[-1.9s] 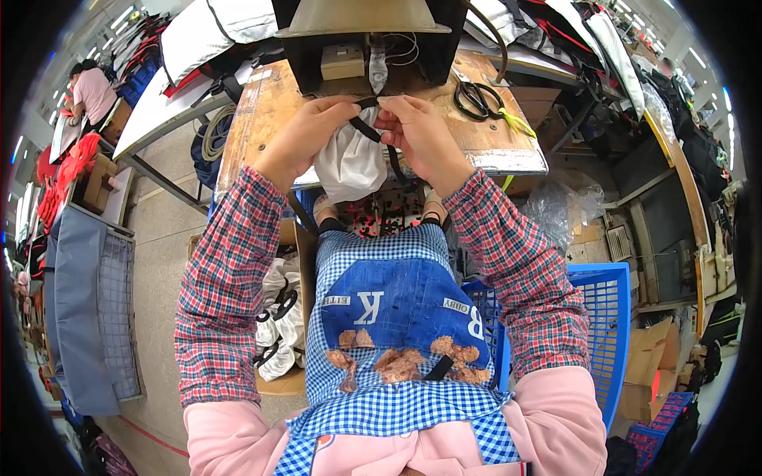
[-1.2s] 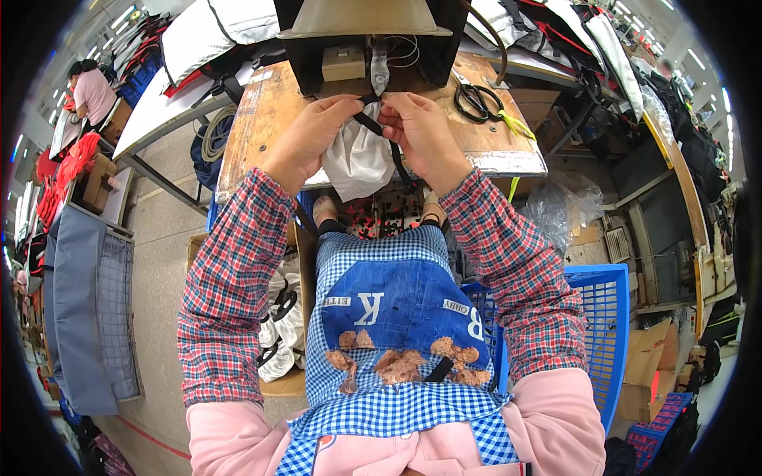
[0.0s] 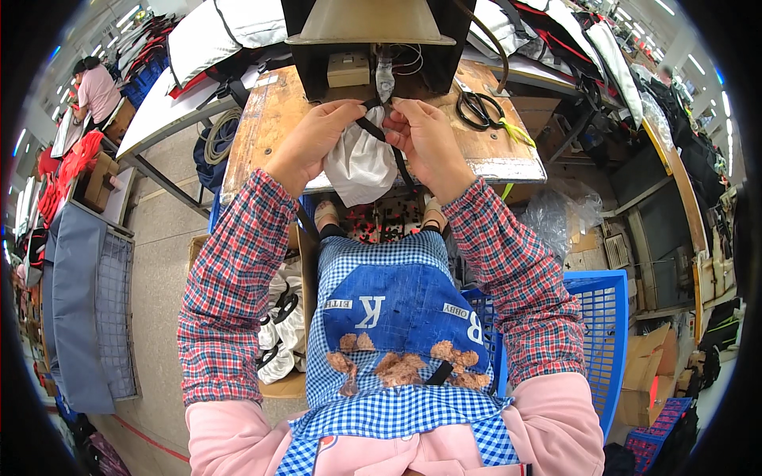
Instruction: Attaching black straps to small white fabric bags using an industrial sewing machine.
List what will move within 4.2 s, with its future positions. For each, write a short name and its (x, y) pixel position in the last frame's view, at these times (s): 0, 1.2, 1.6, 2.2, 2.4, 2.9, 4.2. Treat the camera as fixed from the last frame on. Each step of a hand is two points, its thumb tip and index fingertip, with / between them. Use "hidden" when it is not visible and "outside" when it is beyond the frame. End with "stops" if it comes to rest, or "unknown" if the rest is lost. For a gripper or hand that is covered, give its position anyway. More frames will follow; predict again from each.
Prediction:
small white fabric bag with black strap: hidden (200, 312) (200, 312) (222, 305) (242, 284) (320, 290) (354, 297)
right hand: (399, 100)/(395, 106) (426, 247)/(415, 242) (419, 248)/(415, 242) (408, 246)/(400, 243) (356, 267)/(349, 267) (353, 268)/(348, 272) (388, 267)/(376, 249)

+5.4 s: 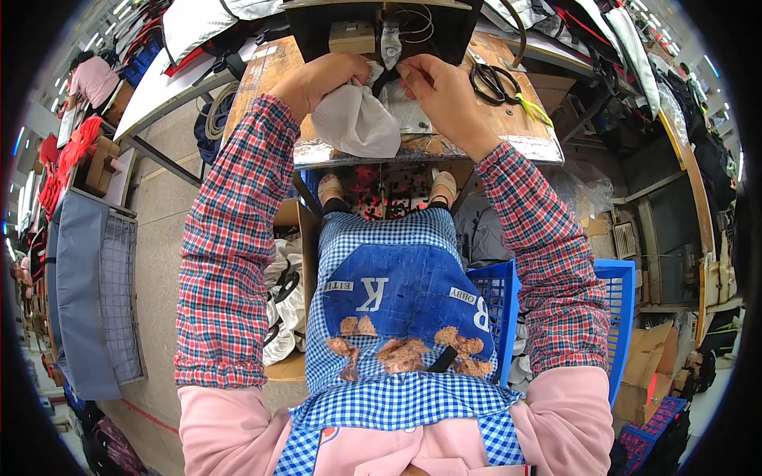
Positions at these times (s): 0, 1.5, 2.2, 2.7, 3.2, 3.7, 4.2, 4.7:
small white fabric bag with black strap: (356, 115) (345, 189) (365, 233) (392, 232) (378, 169) (386, 132) stops
left hand: (360, 80)/(362, 85) (357, 159)/(349, 108) (348, 187)/(356, 176) (369, 186)/(375, 180) (368, 125)/(368, 120) (370, 84)/(375, 87) (368, 80)/(374, 81) (368, 78)/(377, 80)
right hand: (402, 69)/(401, 68) (384, 134)/(375, 145) (377, 163)/(374, 177) (385, 169)/(394, 182) (392, 110)/(390, 130) (400, 76)/(395, 90) (400, 71)/(395, 82) (400, 69)/(396, 81)

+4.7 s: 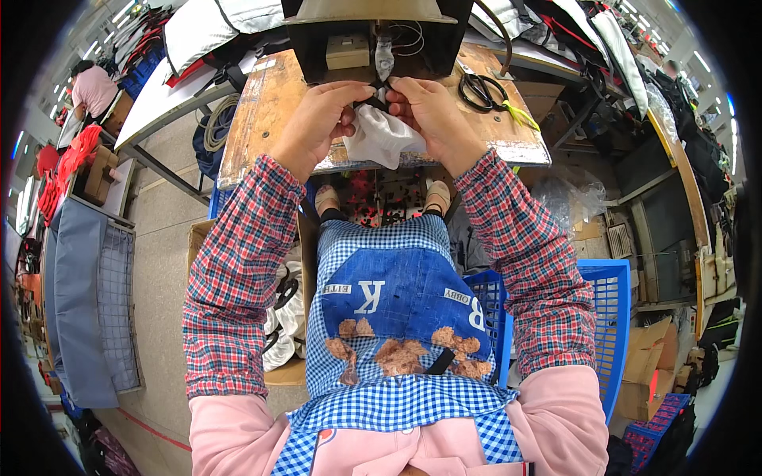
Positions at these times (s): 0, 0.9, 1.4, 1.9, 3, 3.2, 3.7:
small white fabric bag with black strap: (381, 132) (381, 132) (379, 129) (371, 151) hidden hidden hidden
small white fabric bag with black strap: hidden hidden hidden hidden (212, 290) (223, 286) (228, 289)
left hand: (365, 89)/(373, 90) (365, 88)/(371, 89) (363, 86)/(369, 87) (340, 107)/(351, 105) (402, 306)/(411, 285) (249, 289)/(238, 288) (226, 289)/(220, 283)
right hand: (393, 79)/(390, 91) (394, 79)/(389, 89) (395, 77)/(390, 86) (420, 94)/(414, 107) (439, 277)/(435, 260) (440, 259)/(436, 246) (392, 262)/(386, 247)

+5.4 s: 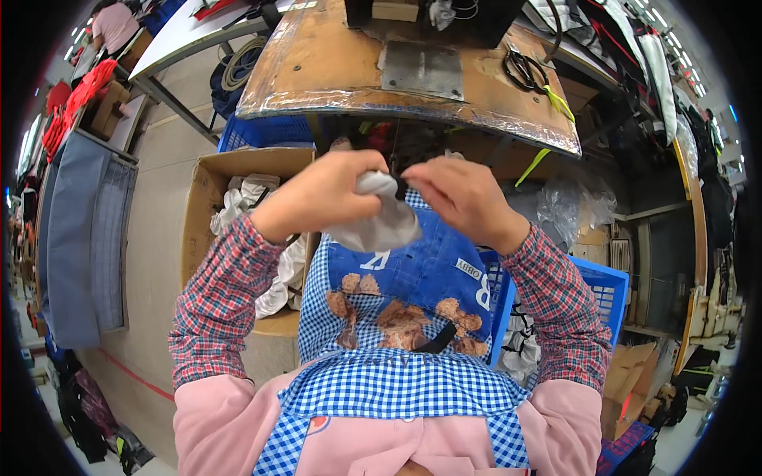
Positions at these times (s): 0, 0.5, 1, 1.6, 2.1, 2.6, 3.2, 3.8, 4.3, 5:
small white fabric bag with black strap: (380, 217) (393, 75) (400, 53) (398, 52) (392, 108) (404, 145) (397, 140) (418, 76) (421, 71) (424, 72)
left hand: (373, 201)/(380, 184) (392, 57)/(410, 51) (403, 40)/(411, 38) (395, 38)/(409, 34) (398, 95)/(415, 94) (376, 139)/(386, 111) (410, 109)/(403, 114) (424, 43)/(426, 49) (424, 34)/(426, 35) (420, 32)/(426, 36)
right hand: (418, 189)/(413, 173) (449, 63)/(443, 64) (450, 40)/(443, 41) (452, 33)/(442, 32) (430, 75)/(420, 88) (403, 120)/(393, 128) (431, 99)/(426, 113) (446, 42)/(439, 54) (449, 34)/(440, 45) (449, 33)/(439, 42)

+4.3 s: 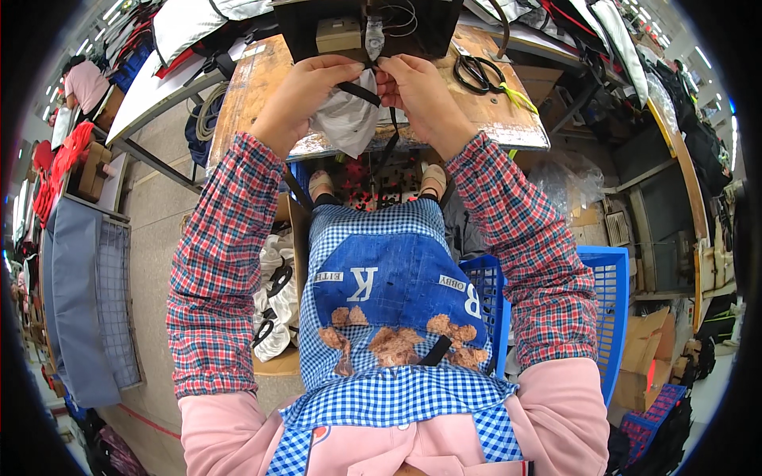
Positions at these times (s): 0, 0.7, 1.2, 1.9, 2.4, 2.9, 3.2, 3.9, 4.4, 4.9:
small white fabric bag with black strap: (349, 115) (350, 113) (350, 111) (583, 386) hidden hidden hidden hidden hidden hidden
small white fabric bag with black strap: hidden hidden hidden hidden (218, 274) (224, 270) (236, 242) (319, 253) (306, 302) (347, 323)
black-handled scissors with yellow ribbon: (479, 73) (479, 73) (479, 73) (479, 73) (466, 71) (470, 58) stops
left hand: (357, 67)/(361, 66) (353, 66)/(361, 67) (351, 63)/(360, 67) (527, 405)/(566, 360) (245, 286)/(245, 277) (230, 278)/(223, 278) (232, 263)/(227, 253) (299, 278)/(306, 255) (386, 310)/(363, 273) (372, 296)/(361, 266)
right hand: (382, 59)/(376, 73) (382, 58)/(374, 70) (384, 56)/(376, 66) (453, 237)/(447, 248) (482, 91)/(482, 76) (437, 119)/(430, 104) (373, 280)/(367, 271) (361, 271)/(368, 266) (366, 286)/(366, 282) (369, 275)/(364, 265)

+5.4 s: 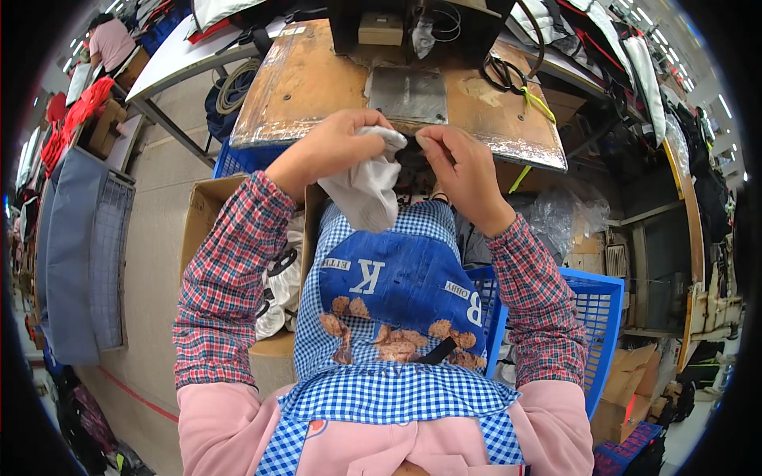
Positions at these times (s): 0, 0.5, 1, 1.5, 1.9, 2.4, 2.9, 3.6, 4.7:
small white fabric bag with black strap: (366, 181) (377, 101) (376, 90) (376, 88) (377, 86) (368, 131) (367, 185) (378, 134) (401, 109)
left hand: (378, 148)/(392, 142) (387, 70)/(396, 72) (383, 62)/(384, 72) (384, 59)/(388, 64) (381, 59)/(394, 57) (378, 101)/(399, 94) (377, 149)/(375, 122) (401, 92)/(398, 91) (409, 59)/(412, 64)
right hand: (426, 144)/(426, 137) (432, 78)/(433, 76) (431, 65)/(430, 61) (433, 59)/(430, 58) (434, 53)/(427, 57) (417, 91)/(407, 98) (395, 122)/(387, 129) (424, 89)/(417, 103) (433, 58)/(426, 65)

